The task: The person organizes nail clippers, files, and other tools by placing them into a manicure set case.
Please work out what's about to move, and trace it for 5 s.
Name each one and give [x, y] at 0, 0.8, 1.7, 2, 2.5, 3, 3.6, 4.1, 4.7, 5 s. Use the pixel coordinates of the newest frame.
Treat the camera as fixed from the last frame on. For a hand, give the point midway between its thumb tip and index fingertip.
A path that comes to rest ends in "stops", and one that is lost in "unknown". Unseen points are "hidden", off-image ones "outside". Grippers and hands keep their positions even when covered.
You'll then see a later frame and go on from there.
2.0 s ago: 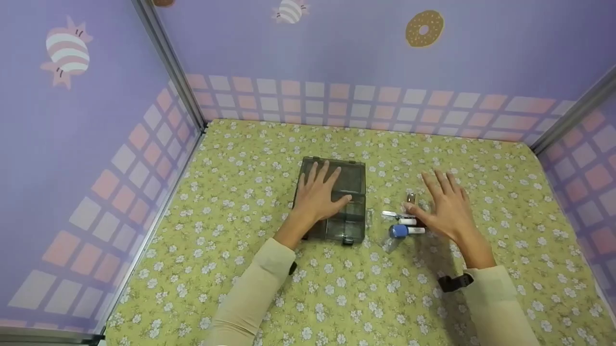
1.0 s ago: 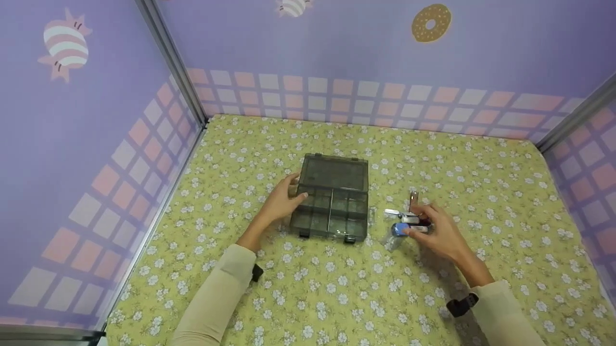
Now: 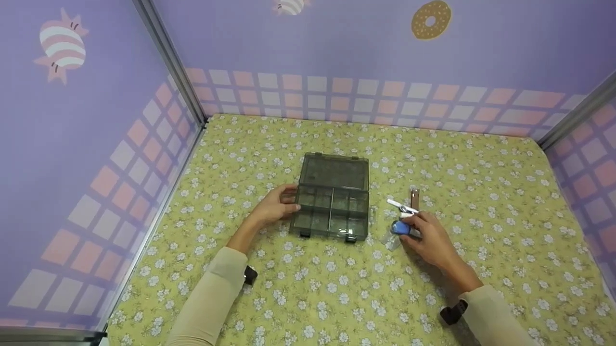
blue nail polish bottle: [403, 228] [395, 220] [350, 197] [345, 201] [341, 206] stops
dark red nail polish bottle: [417, 219] [417, 219] [417, 219] [417, 219] [417, 219] [417, 218] [418, 217] [419, 217] [399, 204] [383, 201]
right hand: [398, 226] [389, 218] [346, 195] [341, 198] [341, 196] [379, 201] [414, 211] [415, 214] [394, 202] [378, 198]

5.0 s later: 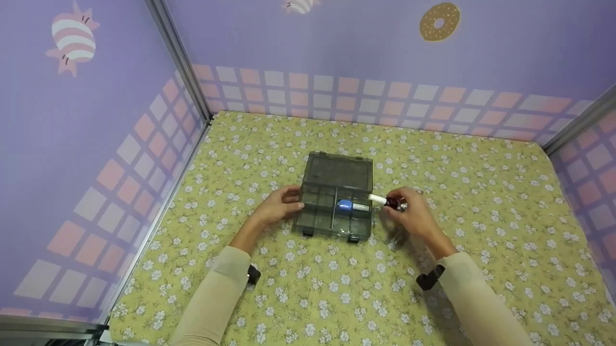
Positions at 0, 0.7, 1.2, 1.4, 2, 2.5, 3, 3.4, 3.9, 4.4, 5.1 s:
dark red nail polish bottle: [387, 202] [359, 194] [357, 194] [358, 193] [355, 201] stops
right hand: [382, 199] [356, 191] [353, 192] [354, 190] [380, 189] [403, 197] [407, 208] [403, 210] stops

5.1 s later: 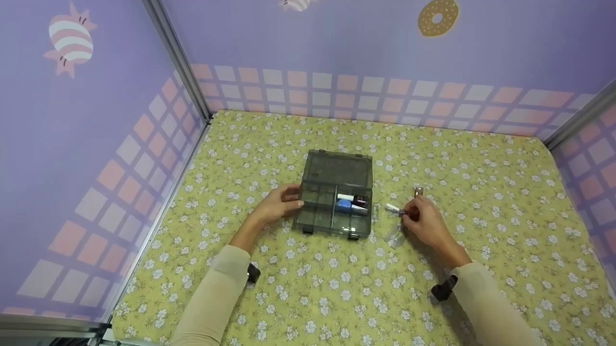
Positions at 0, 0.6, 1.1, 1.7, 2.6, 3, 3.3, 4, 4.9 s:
small silver nail clipper: [402, 212] [402, 214] [401, 217] [399, 218] [381, 211] [356, 208] [344, 213] [343, 225] [347, 222]
right hand: [400, 209] [400, 211] [402, 216] [400, 216] [378, 210] [356, 209] [344, 211] [344, 215] [404, 193]

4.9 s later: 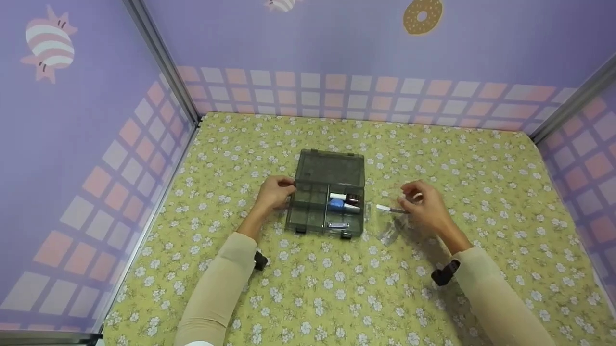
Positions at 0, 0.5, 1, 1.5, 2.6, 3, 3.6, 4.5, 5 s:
large copper-colored nail clipper: [408, 197] [408, 198] [407, 194] [409, 193] [363, 200] [350, 202] [342, 209] stops
right hand: [395, 190] [409, 186] [404, 190] [407, 192] [359, 198] [344, 200] [337, 201] [383, 196] [381, 204]

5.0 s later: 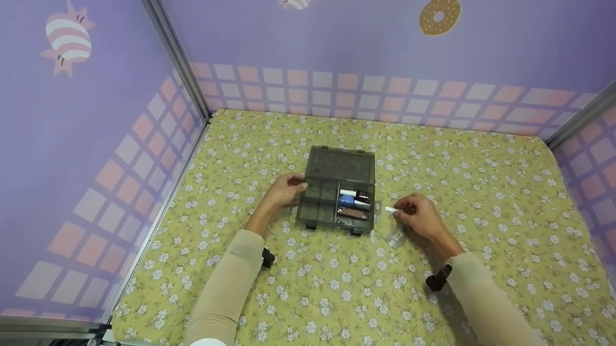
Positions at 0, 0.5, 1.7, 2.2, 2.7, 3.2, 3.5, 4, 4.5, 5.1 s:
white-handled metal nail file: [394, 210] [392, 210] [348, 197] [321, 205] [312, 207] [315, 215] stops
right hand: [391, 206] [390, 207] [350, 194] [320, 201] [312, 204] [321, 202] [352, 201] [391, 210] [392, 221] [395, 227]

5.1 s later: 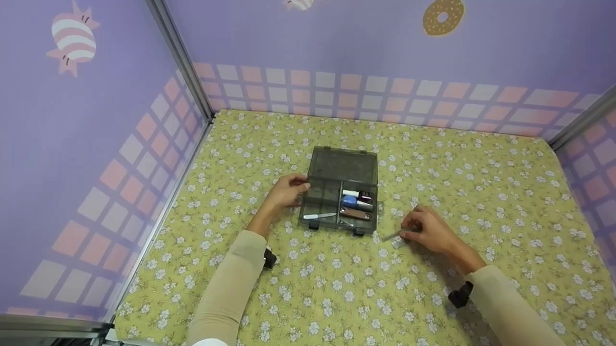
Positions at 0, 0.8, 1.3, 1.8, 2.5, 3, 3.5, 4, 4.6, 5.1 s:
clear glass nail file: [394, 235] [408, 229] [388, 209] [352, 192] [322, 185] [320, 189] [322, 197] stops
right hand: [397, 227] [407, 222] [390, 201] [359, 191] [329, 185] [326, 188] [350, 190] [389, 208] [408, 228] [410, 232]

